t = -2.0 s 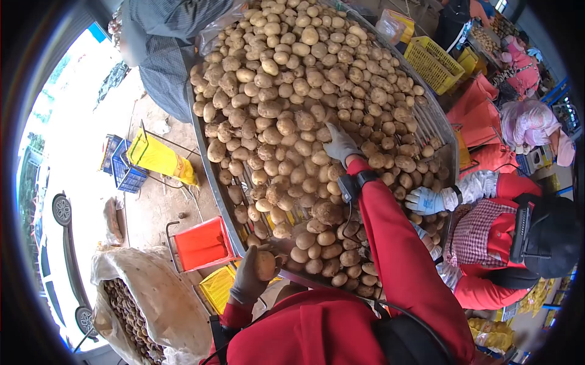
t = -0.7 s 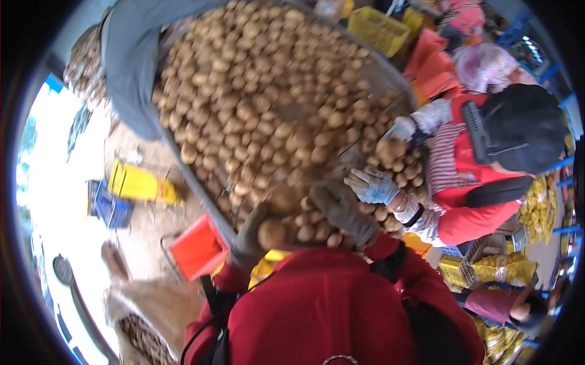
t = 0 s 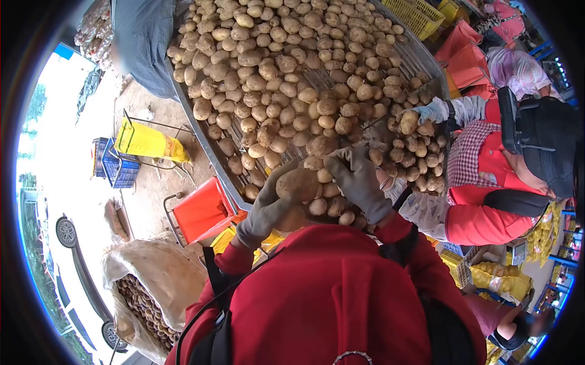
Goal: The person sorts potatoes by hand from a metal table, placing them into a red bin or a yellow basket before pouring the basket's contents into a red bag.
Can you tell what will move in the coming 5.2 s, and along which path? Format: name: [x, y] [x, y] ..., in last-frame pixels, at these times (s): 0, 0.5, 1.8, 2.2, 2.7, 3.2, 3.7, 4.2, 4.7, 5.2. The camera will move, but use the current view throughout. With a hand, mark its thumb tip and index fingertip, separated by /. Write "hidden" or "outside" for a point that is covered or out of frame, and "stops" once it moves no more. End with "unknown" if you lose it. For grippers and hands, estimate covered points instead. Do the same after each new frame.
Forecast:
round tan potato: [291, 219] hidden hidden hidden [231, 271] hidden hidden hidden hidden hidden
large oblong brown potato: [298, 185] [310, 189] [304, 197] [276, 222] [222, 254] hidden hidden hidden hidden hidden
large muddy potato: [322, 146] [322, 146] [322, 146] [322, 146] [322, 146] [322, 146] [333, 140] [337, 166] [344, 181] [337, 188]
left hand: [295, 196]/[295, 163] [314, 208]/[306, 169] [316, 215]/[299, 177] [281, 235]/[274, 206] [227, 259]/[221, 249] [267, 205]/[258, 185] [333, 129]/[344, 136] [320, 153]/[324, 161] [332, 183]/[331, 171] [340, 208]/[328, 164]
right hand: [322, 167]/[322, 161] [320, 203]/[318, 169] [316, 198]/[308, 175] [273, 207]/[268, 196] [310, 206]/[308, 203] [342, 222]/[340, 216] [379, 197]/[373, 189] [343, 167]/[337, 149] [353, 199]/[352, 163] [355, 208]/[361, 166]

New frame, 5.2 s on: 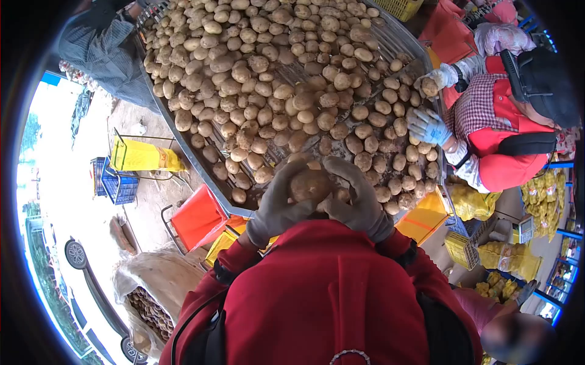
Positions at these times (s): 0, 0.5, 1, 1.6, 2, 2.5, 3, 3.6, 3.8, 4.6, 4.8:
large muddy potato: [310, 186] [295, 191] [299, 188] [298, 195] [279, 200] [259, 215] hidden hidden hidden hidden hidden
left hand: [314, 207]/[300, 162] [294, 197]/[290, 169] [305, 207]/[296, 169] [288, 202]/[289, 177] [279, 220]/[274, 181] [253, 219]/[258, 204] [228, 199]/[204, 188] [357, 157]/[356, 130] [323, 87]/[315, 72] [353, 100]/[355, 85] [334, 136]/[333, 119]
right hand: [326, 206]/[328, 162] [324, 176]/[321, 162] [323, 179]/[315, 162] [298, 207]/[296, 169] [300, 181]/[297, 165] [259, 212]/[260, 204] [308, 197]/[305, 189] [368, 161]/[369, 141] [367, 161]/[370, 140] [368, 168]/[370, 154] [374, 157]/[375, 146]

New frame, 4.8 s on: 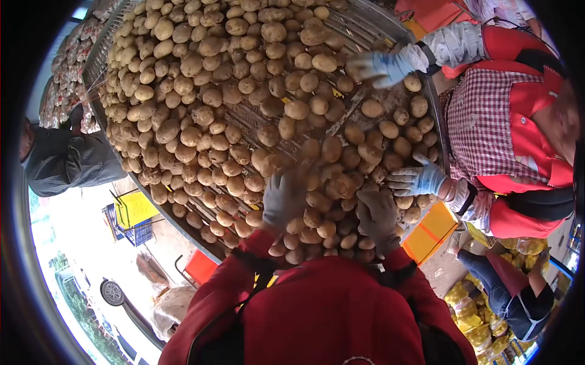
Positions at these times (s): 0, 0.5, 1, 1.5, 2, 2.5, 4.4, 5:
small brown potato: hidden hidden hidden [273, 251] [261, 274] [254, 295] [207, 274] hidden
left hand: [304, 186]/[298, 166] [277, 230]/[277, 218] [279, 227]/[279, 210] [287, 244]/[282, 221] [274, 266]/[260, 245] [259, 284]/[253, 270] [201, 277]/[200, 271] [303, 229]/[305, 201]
right hand: [357, 201]/[355, 189] [316, 131]/[323, 119] [307, 157]/[320, 138] [293, 139]/[304, 136] [275, 140]/[269, 116] [245, 217]/[238, 206] [319, 278]/[315, 272] [355, 267]/[354, 259]

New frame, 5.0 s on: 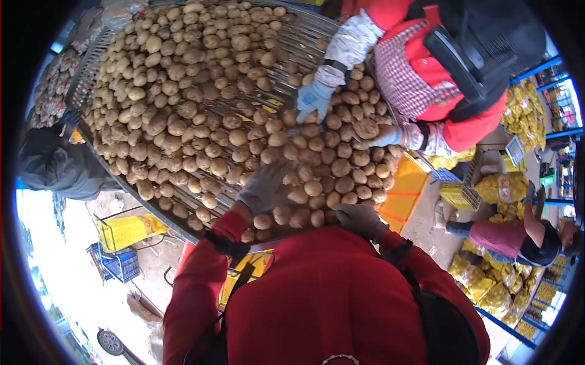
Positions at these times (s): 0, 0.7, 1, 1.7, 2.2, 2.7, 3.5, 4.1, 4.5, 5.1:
left hand: [284, 185]/[282, 160] [260, 178]/[252, 158] [254, 205]/[254, 190] [258, 217]/[249, 201] [244, 219]/[262, 211] [208, 342]/[207, 337] [264, 208]/[246, 189] [225, 149]/[223, 145] [181, 104]/[177, 98] [258, 166]/[249, 147]
right hand: [339, 215]/[336, 210] [306, 144]/[307, 140] [299, 155]/[304, 140] [366, 171]/[372, 161] [274, 201]/[270, 201] [240, 216]/[245, 215] [311, 195]/[296, 184] [307, 185]/[298, 172] [304, 182]/[299, 170] [304, 171]/[296, 159]

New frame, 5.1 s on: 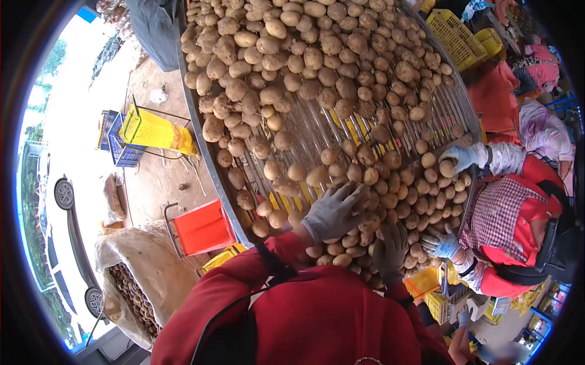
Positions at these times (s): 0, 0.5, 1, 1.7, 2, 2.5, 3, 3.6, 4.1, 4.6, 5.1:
small oval tan potato: hidden hidden hidden [244, 267] [255, 279] [252, 296] [241, 306] [216, 290] hidden hidden hidden
small pale potato: hidden hidden hidden hidden [286, 189] [253, 282] [238, 293] [207, 281] hidden hidden hidden
left hand: [358, 216]/[363, 193] [309, 164]/[308, 154] [291, 128]/[281, 118] [252, 259]/[249, 247] [265, 277]/[261, 257] [243, 277]/[253, 271] [219, 290]/[236, 278] [196, 281]/[204, 271] [172, 216]/[167, 213] [250, 14]/[240, 12] [281, 3]/outside
right hand: [380, 239]/[383, 226] [377, 225]/[376, 216] [377, 224]/[378, 214] [322, 169]/[322, 157] [284, 205]/[286, 188] [323, 237]/[313, 230] [271, 246]/[266, 242] [294, 270]/[290, 264] [343, 267]/[343, 259] [409, 171]/[411, 152] outside

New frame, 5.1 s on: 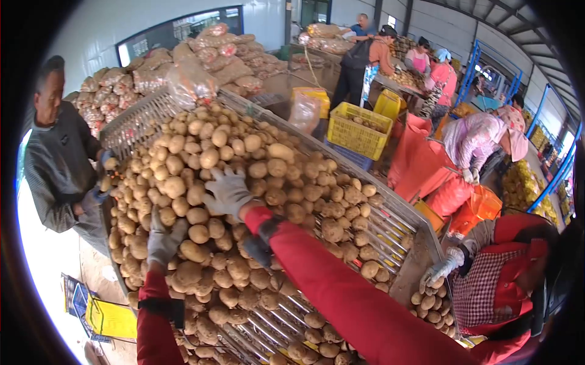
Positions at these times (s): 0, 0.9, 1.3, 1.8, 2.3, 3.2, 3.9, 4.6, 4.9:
left hand: [182, 223]/[156, 204] [313, 339]/[296, 317] outside outside outside outside outside outside outside
right hand: [207, 201]/[211, 189] [300, 301]/[296, 293] [355, 310]/[351, 304] [317, 326]/[303, 312] outside outside outside outside outside

